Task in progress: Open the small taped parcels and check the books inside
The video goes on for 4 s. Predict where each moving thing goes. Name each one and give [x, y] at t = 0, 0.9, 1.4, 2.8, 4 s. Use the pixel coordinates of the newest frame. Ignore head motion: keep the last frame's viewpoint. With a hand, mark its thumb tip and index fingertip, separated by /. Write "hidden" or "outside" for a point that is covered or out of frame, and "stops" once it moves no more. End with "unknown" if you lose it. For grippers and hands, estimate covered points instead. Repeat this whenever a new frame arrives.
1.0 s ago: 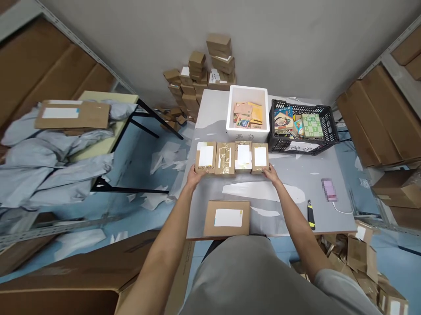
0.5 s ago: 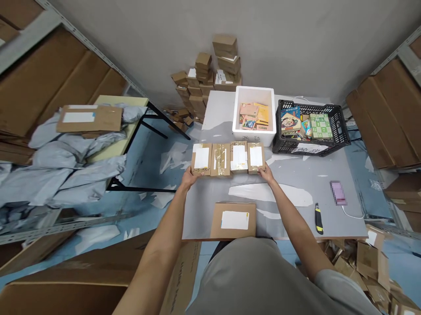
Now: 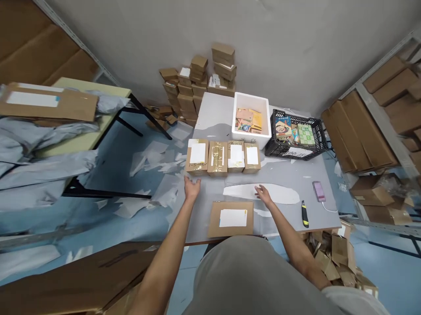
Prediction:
flat cardboard parcel with white label: [232, 219] [233, 219] [254, 212] [273, 212] [269, 214]
yellow and black utility knife: [305, 214] [305, 214] [305, 214] [306, 214] [273, 212]
left hand: [201, 178]/[191, 170] [216, 199]/[217, 207] [231, 207]/[230, 207] [256, 216]/[257, 208] [260, 221]/[259, 208]
right hand: [255, 186]/[257, 184] [254, 209]/[253, 212] [273, 207]/[269, 205] [301, 207]/[299, 207] [265, 218]/[264, 215]

